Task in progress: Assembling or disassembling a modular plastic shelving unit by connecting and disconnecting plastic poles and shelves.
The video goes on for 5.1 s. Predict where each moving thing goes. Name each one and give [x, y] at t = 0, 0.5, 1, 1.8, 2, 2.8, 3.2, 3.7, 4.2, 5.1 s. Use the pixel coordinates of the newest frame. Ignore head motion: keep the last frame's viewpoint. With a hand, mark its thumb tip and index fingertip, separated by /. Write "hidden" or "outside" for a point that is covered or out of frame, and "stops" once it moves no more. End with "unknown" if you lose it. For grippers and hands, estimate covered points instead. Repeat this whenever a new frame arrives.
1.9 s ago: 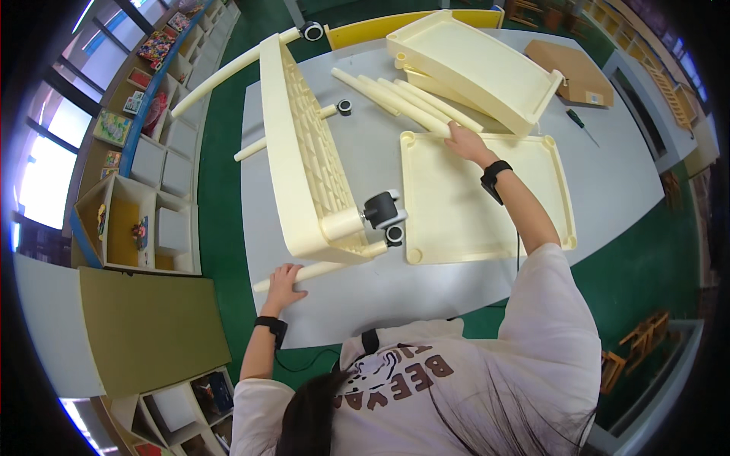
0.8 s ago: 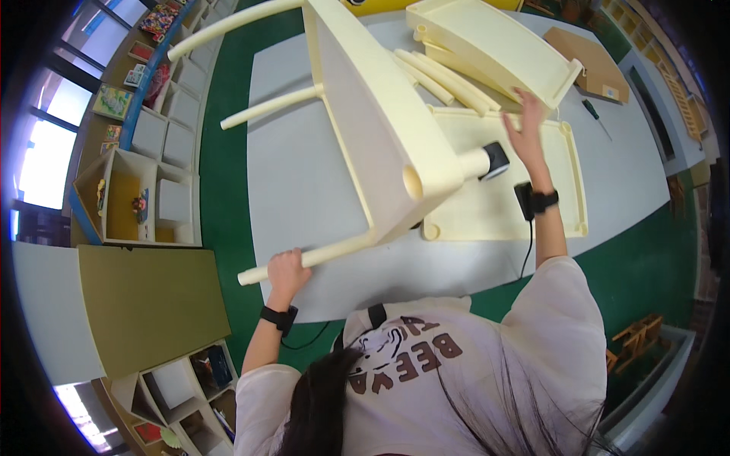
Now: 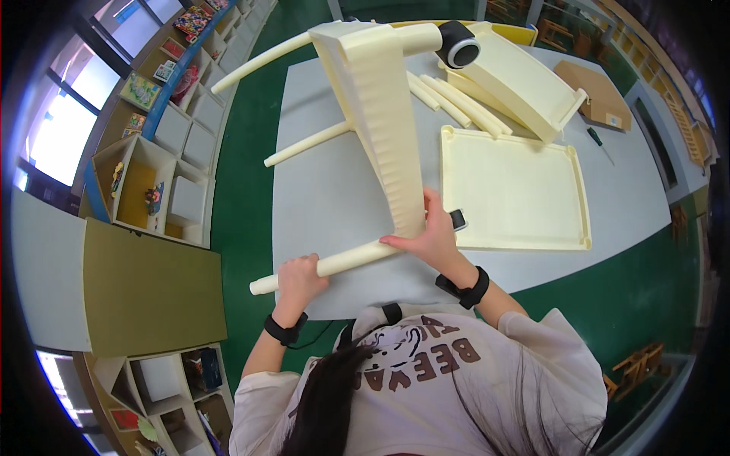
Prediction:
cream shelf tray with caster wheels: [376, 120] [386, 116] [382, 129] [391, 127] [388, 125] [394, 118] [382, 117] [380, 114] [394, 121] [383, 134]
cream plastic pole: [325, 266] [327, 268] [350, 269] [332, 262] [334, 266] [330, 246] [332, 255] [334, 263] [328, 250] [272, 240]
cream plastic pole: [260, 60] [259, 58] [238, 77] [230, 80] [238, 75] [247, 57] [257, 60] [263, 59] [256, 53] [246, 58]
left hand: [321, 270]/[314, 270] [319, 269]/[315, 264] [330, 282]/[321, 280] [286, 274]/[285, 270] [288, 282]/[285, 281] [268, 250]/[263, 250] [275, 271]/[275, 267] [281, 284]/[279, 283] [271, 255]/[264, 257] [254, 305]/[246, 302]
right hand: [386, 234]/[416, 188] [393, 213]/[415, 178] [393, 211]/[415, 174] [397, 195]/[419, 158] [394, 195]/[418, 156] [400, 176]/[425, 140] [392, 182]/[417, 143] [391, 186]/[412, 145] [405, 179]/[431, 143] [380, 206]/[402, 179]

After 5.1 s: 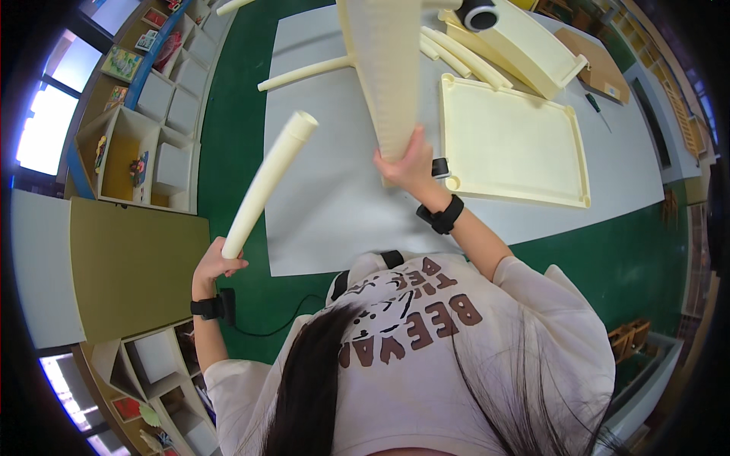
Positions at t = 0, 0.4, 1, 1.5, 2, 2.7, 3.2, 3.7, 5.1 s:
cream shelf tray with caster wheels: [384, 71] [380, 77] [358, 78] [358, 78] [358, 78] [358, 78] [358, 78] [358, 78] [367, 78]
cream plastic pole: [265, 182] [183, 132] [414, 144] [563, 142] [489, 39] [473, 53] [484, 57] stops
cream plastic pole: [235, 5] outside [259, 1] [259, 1] [259, 1] [259, 1] [259, 1] [259, 1] [206, 8]
left hand: [245, 265]/[237, 262] [235, 228]/[226, 234] [270, 179]/[258, 177] [290, 166]/[282, 129] [253, 212]/[234, 175] [277, 266]/[268, 249] [287, 253]/[283, 238] [275, 227]/[271, 213] [258, 269]/[251, 256]
right hand: [379, 148]/[404, 119] [383, 189]/[407, 167] [495, 269]/[485, 232] [514, 193]/[526, 154] [506, 80]/[515, 76] [490, 76]/[499, 69] [440, 176]/[425, 147] [472, 38]/[461, 25] outside

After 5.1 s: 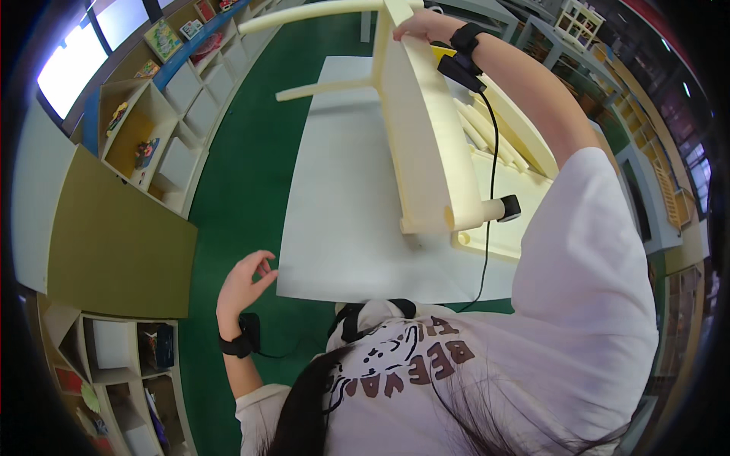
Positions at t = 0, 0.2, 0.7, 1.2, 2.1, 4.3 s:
cream shelf tray with caster wheels: [420, 131] [428, 125] [454, 147] [443, 149] [410, 161] [299, 170]
cream plastic pole: [306, 11] [247, 5] outside [273, 14] [277, 136] [93, 150]
left hand: [275, 277]/[271, 262] [283, 243]/[282, 227] [312, 215]/[313, 200] [340, 167]/[357, 143] [372, 150]/[348, 119] [123, 157]/[106, 124]
right hand: [393, 37]/[395, 35] [406, 17]/[425, 13] [471, 40]/[489, 32] [433, 126]/[466, 111] [547, 175]/[512, 159] [544, 142]/[535, 147]

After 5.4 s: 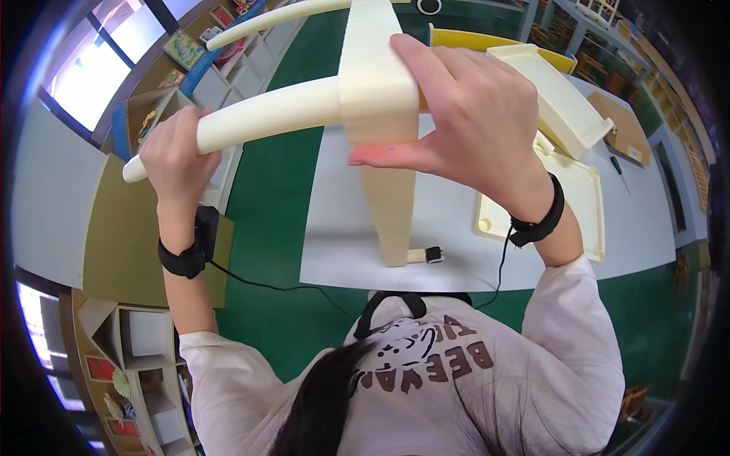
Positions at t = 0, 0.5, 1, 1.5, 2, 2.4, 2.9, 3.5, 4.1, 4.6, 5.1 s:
cream shelf tray with caster wheels: [382, 125] [378, 113] [360, 135] [382, 139] [457, 157] [480, 151] [475, 128] [474, 123] [453, 116] [464, 116] [462, 119]
cream plastic pole: [234, 123] [235, 122] [242, 187] [247, 177] [326, 117] [338, 102] [333, 119] [321, 129] [306, 161] [330, 121] [326, 123]
left hand: [211, 122]/[198, 119] [223, 133]/[214, 127] [225, 223]/[219, 211] [213, 207]/[204, 197] [246, 135]/[240, 127] [249, 123]/[261, 109] [249, 153]/[248, 133] [195, 144]/[195, 135] [193, 215]/[189, 200] [210, 109]/[201, 111] [212, 151]/[215, 139]
right hand: [368, 151]/[422, 74] [366, 136]/[402, 59] [366, 187]/[374, 100] [378, 174]/[388, 87] [477, 166]/[499, 92] [491, 167]/[523, 96] [482, 176]/[514, 100] [485, 175]/[518, 98] [467, 182]/[486, 96] [481, 173]/[512, 87] [472, 168]/[498, 88]

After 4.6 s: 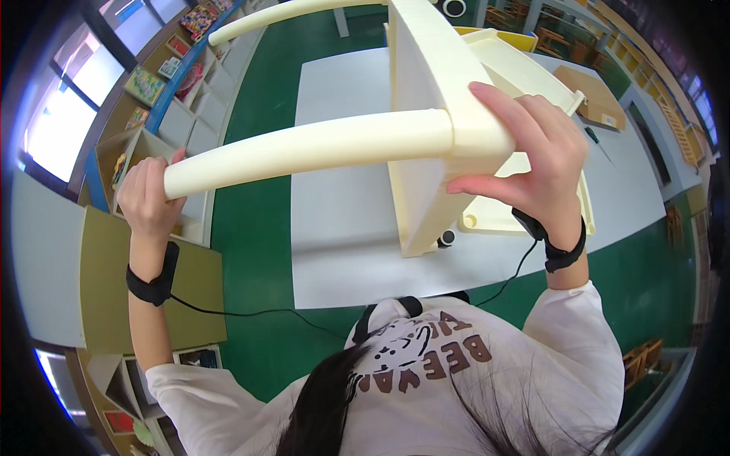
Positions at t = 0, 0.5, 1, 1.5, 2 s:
cream shelf tray with caster wheels: [436, 125] [434, 128] [421, 130] [430, 125] [437, 130]
cream plastic pole: [297, 149] [293, 151] [282, 187] [296, 48] [542, 31]
left hand: [172, 157]/[164, 162] [183, 201]/[184, 188] [190, 262]/[183, 251] [269, 160]/[258, 126] [408, 125]/[431, 69]
right hand: [461, 183]/[484, 89] [452, 180]/[469, 93] [442, 181]/[458, 93] [442, 178]/[460, 81] [502, 158]/[534, 39]

